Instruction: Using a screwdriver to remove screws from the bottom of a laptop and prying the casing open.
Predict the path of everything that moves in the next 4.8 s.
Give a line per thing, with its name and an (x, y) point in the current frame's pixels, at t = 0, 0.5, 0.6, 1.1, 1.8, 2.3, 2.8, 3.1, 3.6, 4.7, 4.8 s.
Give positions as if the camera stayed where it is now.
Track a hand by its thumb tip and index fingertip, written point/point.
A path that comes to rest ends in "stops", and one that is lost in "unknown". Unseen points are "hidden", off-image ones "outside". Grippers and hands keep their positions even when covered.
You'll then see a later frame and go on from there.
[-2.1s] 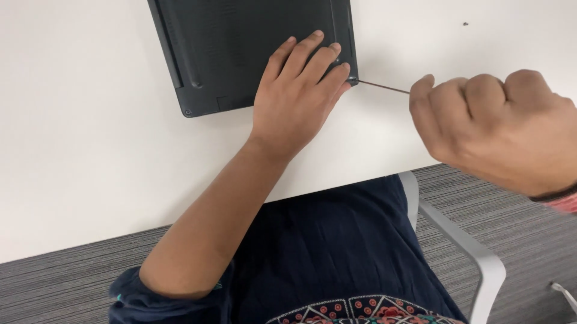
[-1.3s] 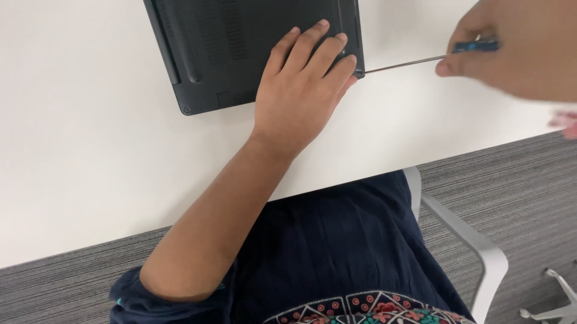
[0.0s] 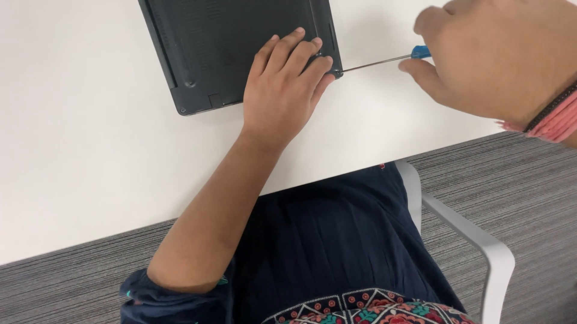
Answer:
black laptop with worn underside label: (238, 43) (236, 44) (235, 46) (232, 43) (228, 33) (225, 29) (230, 29) (231, 29) (242, 28) (289, 11) (286, 11)
blue-handled screwdriver: (406, 57) (388, 53) (404, 48) (419, 45) (354, 48) (416, 35) (501, 6) (474, 11) (427, 48) (400, 11) (400, 13)
small black screw: (339, 72) (336, 70) (336, 70) (335, 66) (335, 71) (396, 39) (448, 12) (443, 19) (425, 13) stops
left hand: (333, 77)/(326, 61) (331, 76)/(324, 59) (331, 75)/(324, 58) (329, 72)/(321, 54) (328, 71)/(323, 51) (327, 69)/(321, 52) (328, 70)/(322, 53) (329, 76)/(322, 50) (250, 111)/(208, 39) (258, 99)/(253, 56) (257, 102)/(254, 62)
right hand: (412, 57)/(431, 34) (425, 42)/(429, 40) (423, 52)/(422, 34) (433, 56)/(419, 44) (340, 73)/(353, 65) (406, 45)/(407, 43) (475, 9)/(472, 12) (459, 23)/(459, 16) (408, 65)/(414, 78) (370, 43)/(387, 42) (368, 43)/(386, 42)

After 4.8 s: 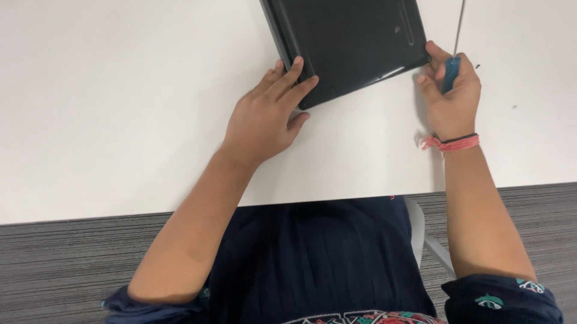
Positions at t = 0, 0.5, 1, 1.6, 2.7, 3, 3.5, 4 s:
black laptop with worn underside label: (348, 40) (334, 26) (340, 23) (347, 29) (355, 36) (364, 42) (371, 37) (360, 37)
blue-handled screwdriver: (455, 52) (479, 65) (475, 88) (441, 84) (385, 93) (387, 96) (380, 120) (442, 76)
left hand: (308, 116)/(314, 81) (325, 125)/(333, 74) (334, 111)/(358, 60) (336, 113)/(357, 60) (339, 123)/(362, 40) (294, 58)/outside (295, 49)/outside (325, 127)/(335, 55)
right hand: (420, 76)/(438, 77) (460, 86)/(454, 87) (491, 91)/(479, 78) (480, 100)/(465, 81) (387, 83)/(409, 80) (389, 78)/(412, 73) (392, 74)/(413, 82) (413, 95)/(435, 85)

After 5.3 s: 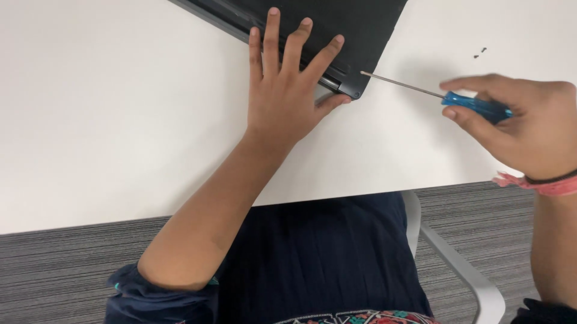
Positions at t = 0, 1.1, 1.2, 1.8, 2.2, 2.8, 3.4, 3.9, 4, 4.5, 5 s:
black laptop with worn underside label: (311, 18) (318, 36) (319, 35) (316, 35) (295, 27) (286, 16) outside outside outside outside outside
blue-handled screwdriver: (437, 95) (424, 89) (421, 81) (381, 83) (370, 83) (387, 79) (377, 81) hidden hidden hidden hidden
left hand: (349, 103)/(340, 43) (346, 97)/(338, 40) (347, 97)/(340, 39) (347, 83)/(352, 46) (380, 79)/(381, 75) (384, 83)/(385, 72) (379, 87)/(374, 74) (375, 78)/(373, 79) (367, 68)/(360, 79) (380, 74)/(377, 69) (378, 73)/(364, 77)
right hand: (441, 110)/(449, 86) (431, 94)/(437, 79) (424, 88)/(433, 73) (440, 70)/(462, 66) (404, 71)/(419, 56) (413, 85)/(439, 57) (399, 86)/(441, 77) (400, 68)/(413, 57) (399, 62)/(410, 54) (405, 73)/(427, 64) (402, 80)/(400, 55)

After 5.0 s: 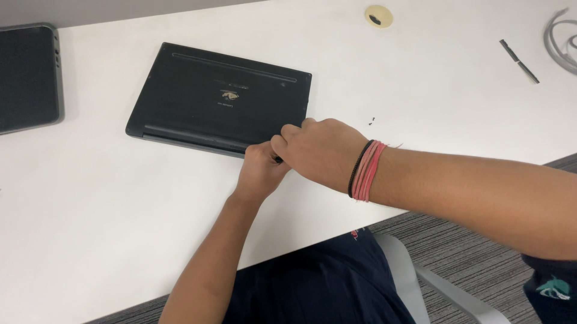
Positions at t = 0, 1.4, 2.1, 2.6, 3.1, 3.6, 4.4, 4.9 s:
black laptop with worn underside label: (221, 100) (226, 103) (216, 104) (214, 109) (209, 108) stops
blue-handled screwdriver: hidden hidden (300, 145) (297, 153) (286, 164) (284, 167) stops
left hand: (299, 154)/(291, 160) (312, 166)/(308, 158) (308, 155)/(301, 151) (278, 176)/(278, 145) (273, 173)/(274, 144) stops
right hand: (305, 157)/(296, 143) (299, 166)/(311, 153) (293, 165)/(293, 148) (314, 158)/(293, 156) (317, 154)/(300, 152) (310, 160)/(309, 153) (311, 166)/(317, 164) (307, 163)/(310, 160)

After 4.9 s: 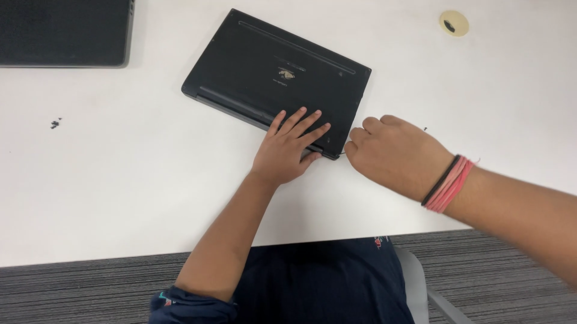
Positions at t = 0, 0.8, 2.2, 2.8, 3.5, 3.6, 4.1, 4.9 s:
blue-handled screwdriver: (343, 154) (343, 145) (332, 173) (330, 175) (331, 182) (331, 183) (325, 171) (324, 153)
right hand: (370, 154)/(374, 151) (366, 138)/(369, 129) (334, 162)/(339, 156) (336, 160)/(340, 157) (340, 166)/(339, 157) (341, 166)/(340, 157) (336, 163)/(341, 158) (339, 158)/(343, 155)

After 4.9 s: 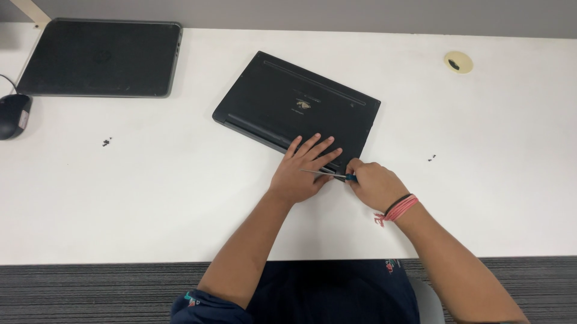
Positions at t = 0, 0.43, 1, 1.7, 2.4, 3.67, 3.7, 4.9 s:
blue-handled screwdriver: (334, 175) (331, 183) (327, 183) (334, 189) (445, 133) (449, 142) (449, 142) (431, 156)
right hand: (349, 180)/(353, 177) (347, 186)/(353, 180) (344, 182)/(356, 175) (347, 185)/(355, 171) (444, 149)/(442, 155) (439, 158)/(438, 149) (439, 159)/(438, 149) (421, 164)/(426, 163)

